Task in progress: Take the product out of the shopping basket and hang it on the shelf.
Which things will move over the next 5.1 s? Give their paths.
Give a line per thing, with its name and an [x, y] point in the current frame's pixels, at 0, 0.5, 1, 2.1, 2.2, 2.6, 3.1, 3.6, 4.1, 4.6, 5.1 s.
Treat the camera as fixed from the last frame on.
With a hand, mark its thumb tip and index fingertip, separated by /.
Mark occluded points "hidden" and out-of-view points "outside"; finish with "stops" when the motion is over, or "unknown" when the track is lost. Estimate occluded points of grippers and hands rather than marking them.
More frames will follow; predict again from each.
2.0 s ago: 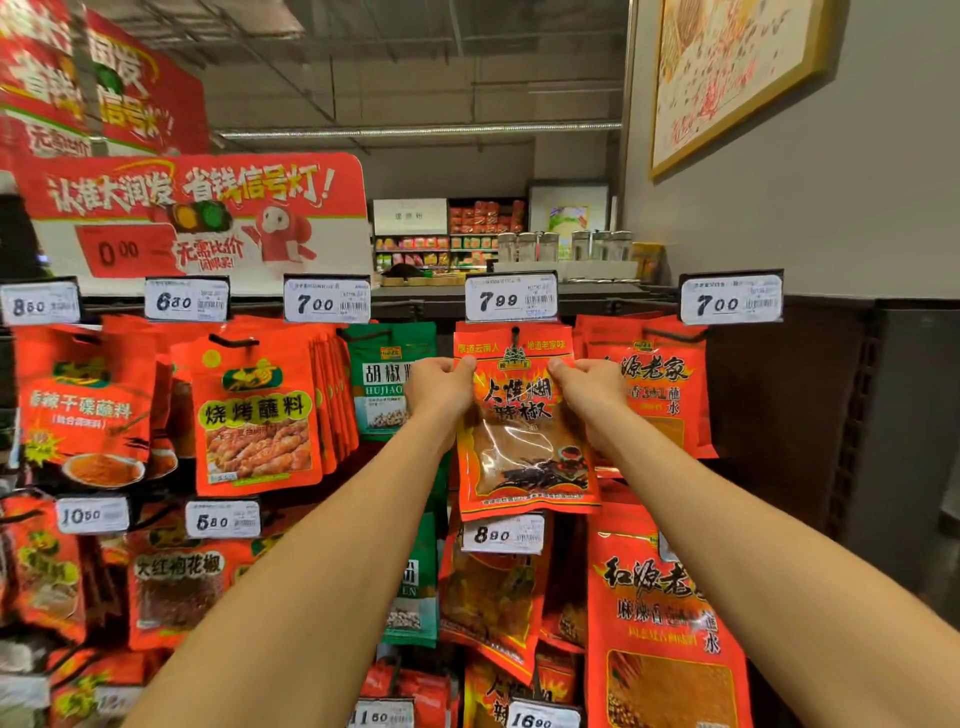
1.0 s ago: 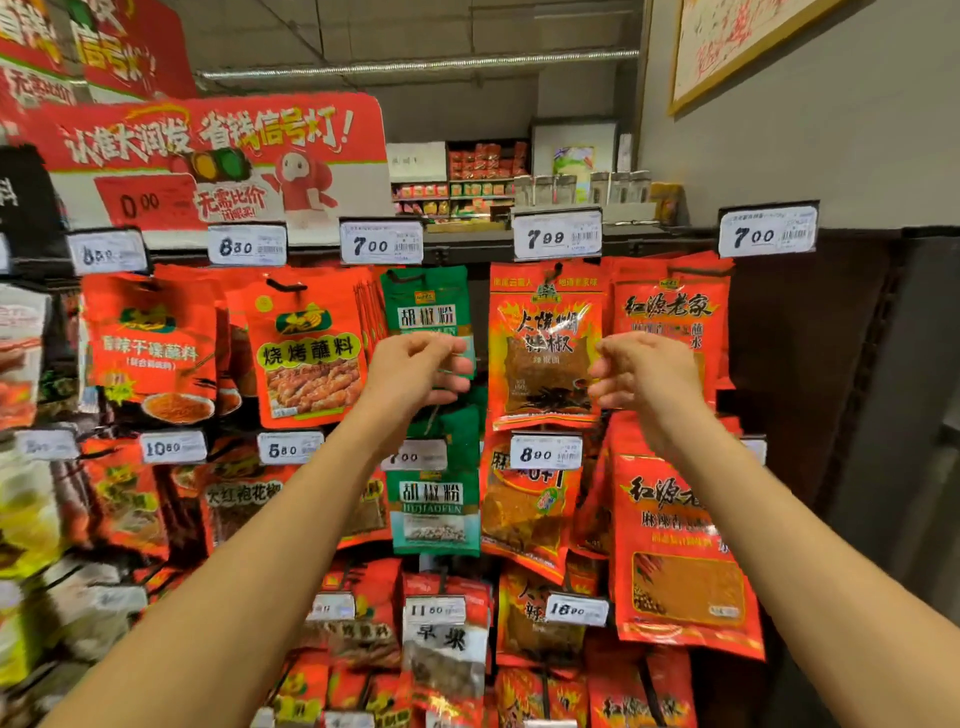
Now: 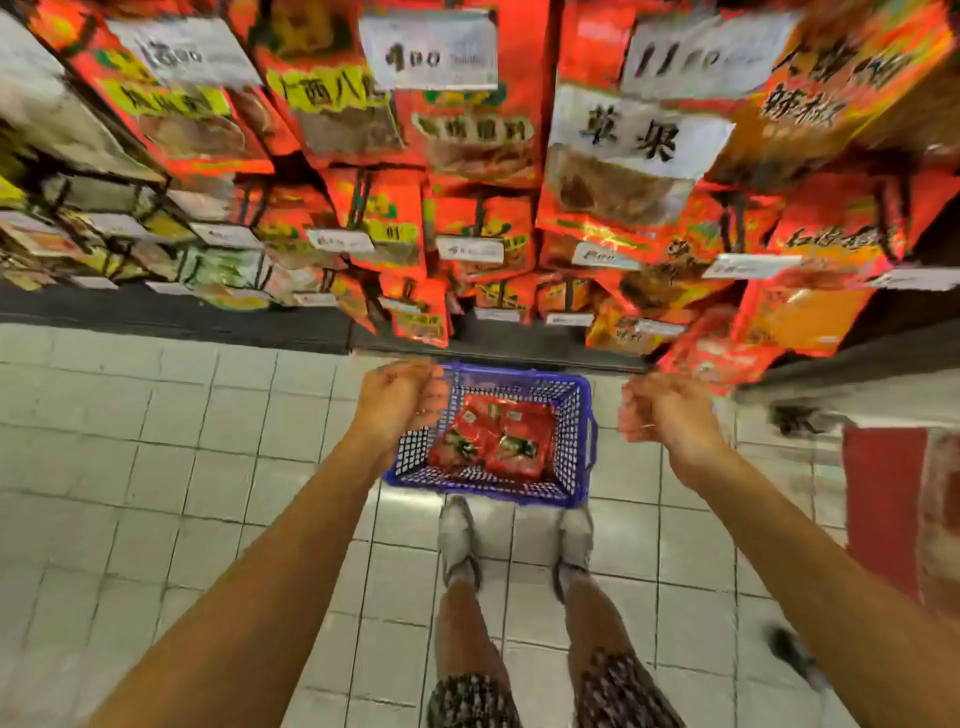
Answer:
red Hongyuan Laojia seasoning packet: [521, 443] [521, 443] [513, 438] [483, 414] [478, 410] [610, 393] hidden hidden hidden hidden hidden
red Hongyuan Laojia seasoning packet: [465, 438] [465, 438] [459, 432] [437, 408] [445, 400] [498, 414] hidden hidden hidden hidden hidden
right hand: [632, 393]/[624, 399] [537, 459]/[536, 463] [537, 467]/[520, 435] [510, 417]/[497, 411] [504, 408]/[501, 414] [641, 364]/[632, 379] unknown

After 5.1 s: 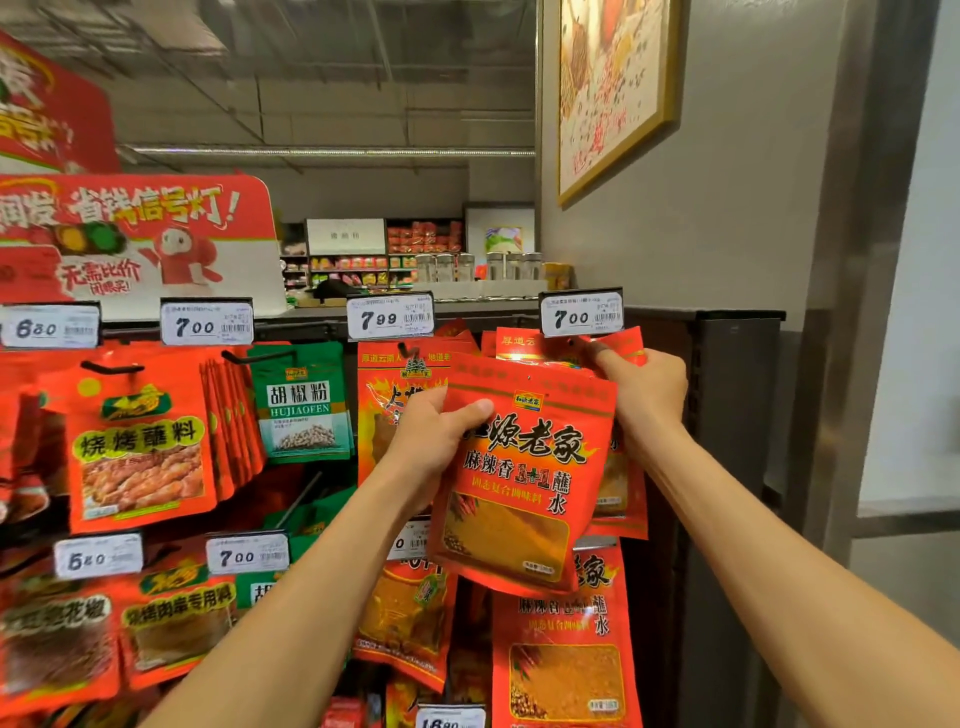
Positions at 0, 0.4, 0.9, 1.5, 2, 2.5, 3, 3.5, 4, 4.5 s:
red Hongyuan Laojia seasoning packet: [615, 447] [621, 451] [622, 460] [596, 432] [540, 365] hidden hidden hidden hidden hidden
red Hongyuan Laojia seasoning packet: [521, 473] [524, 481] [525, 487] [508, 483] [510, 480] [564, 433] [569, 438] [563, 444] [542, 412] [546, 414]
left hand: [491, 403]/[494, 398] [495, 412]/[501, 404] [496, 422]/[503, 414] [475, 416]/[481, 408] [475, 414]/[480, 405] [533, 346]/[541, 376] [547, 346]/[545, 377] [528, 364]/[531, 393] [508, 363]/[494, 369] [474, 375]/[479, 376]
right hand: [588, 341]/[598, 374] [588, 342]/[597, 374] [587, 348]/[597, 384] [556, 343]/[567, 366] [573, 352]/[573, 363] [592, 350]/[593, 364] [592, 349]/[592, 364] [591, 364]/[589, 381] [566, 359]/[565, 363] [594, 374]/[589, 377]

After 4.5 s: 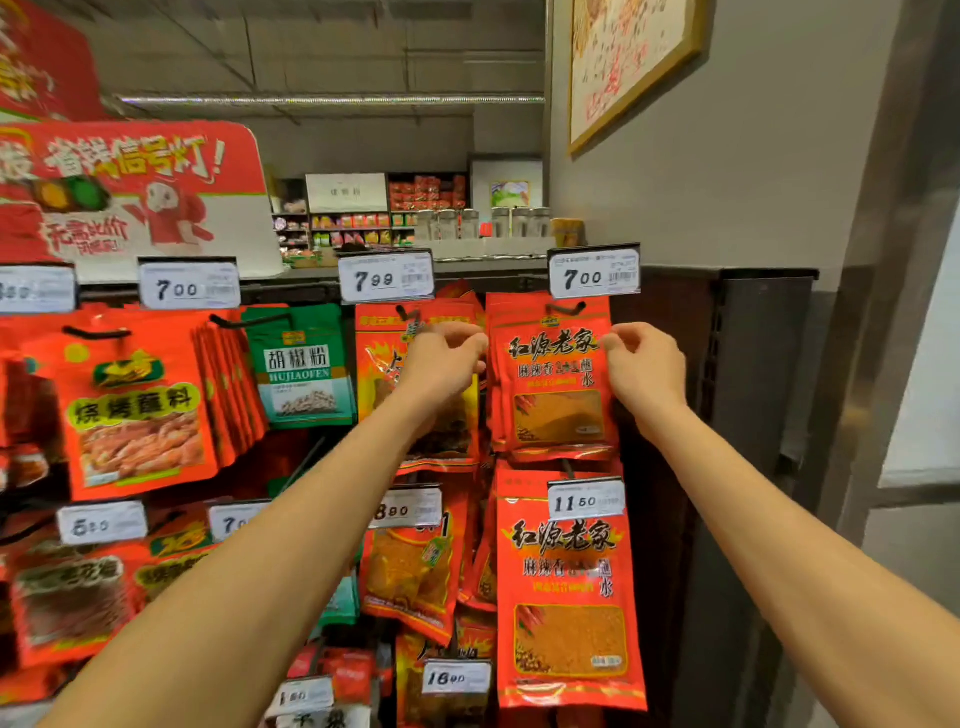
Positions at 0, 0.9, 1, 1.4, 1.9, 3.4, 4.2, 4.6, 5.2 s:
red Hongyuan Laojia seasoning packet: hidden outside outside outside outside outside outside [522, 607] [600, 401]
red Hongyuan Laojia seasoning packet: hidden outside outside outside outside outside outside [331, 602] [478, 426]
left hand: [480, 338]/[485, 339] outside outside outside outside outside outside [273, 544]/[278, 532] [460, 371]/[460, 366]
right hand: [607, 336]/[601, 339] outside outside outside outside outside outside/[411, 727] [560, 497]/[553, 498] [608, 307]/[607, 327]

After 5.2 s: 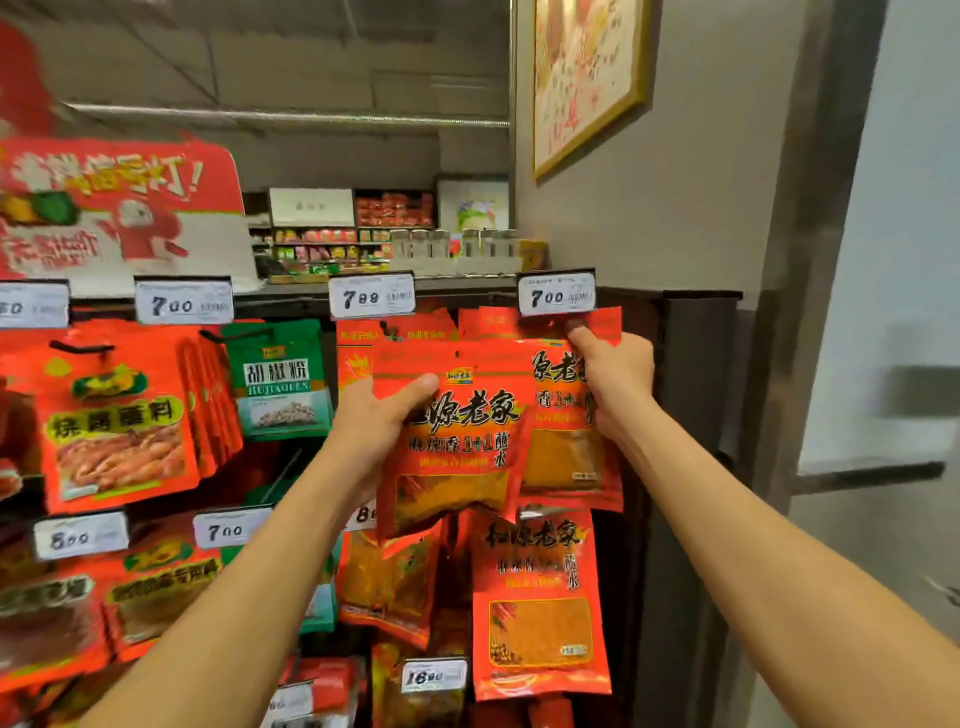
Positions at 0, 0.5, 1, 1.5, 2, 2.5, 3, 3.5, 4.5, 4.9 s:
red Hongyuan Laojia seasoning packet: [453, 432] [459, 429] [469, 425] [542, 408] [543, 405] [522, 391] [521, 388] [504, 369] stops
left hand: [436, 381]/[437, 377] [439, 367]/[433, 366] [450, 368]/[448, 366] [521, 331]/[523, 351] [522, 332]/[519, 358] [497, 347]/[495, 368] [483, 358]/[483, 369] [247, 539]/[266, 546] outside outside
right hand: [568, 324]/[568, 341] [543, 325]/[547, 338] [554, 327]/[559, 340] [572, 331]/[570, 351] [578, 333]/[572, 353] [550, 342]/[546, 365] [564, 359]/[561, 370] [485, 523]/[476, 536] outside outside

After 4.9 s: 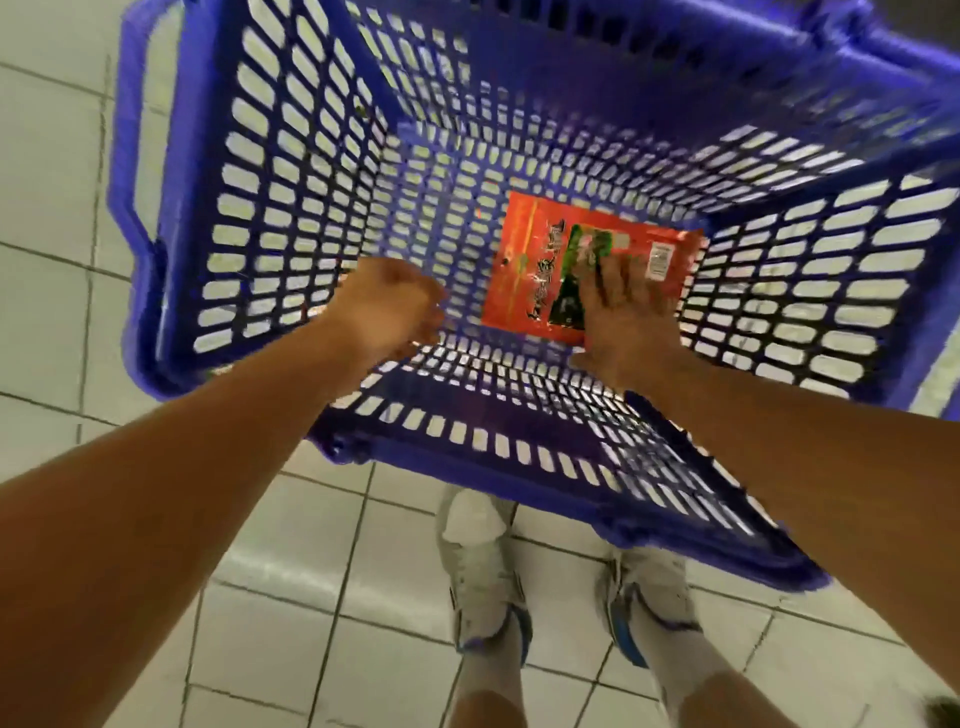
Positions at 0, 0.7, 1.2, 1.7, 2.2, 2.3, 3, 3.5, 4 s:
red Hongyuan Laojia seasoning packet: [585, 273] outside hidden hidden hidden hidden hidden hidden hidden
left hand: [428, 304]/[446, 312] [425, 273]/[468, 260] unknown
right hand: [568, 356]/[589, 259] [793, 289]/[734, 231] unknown

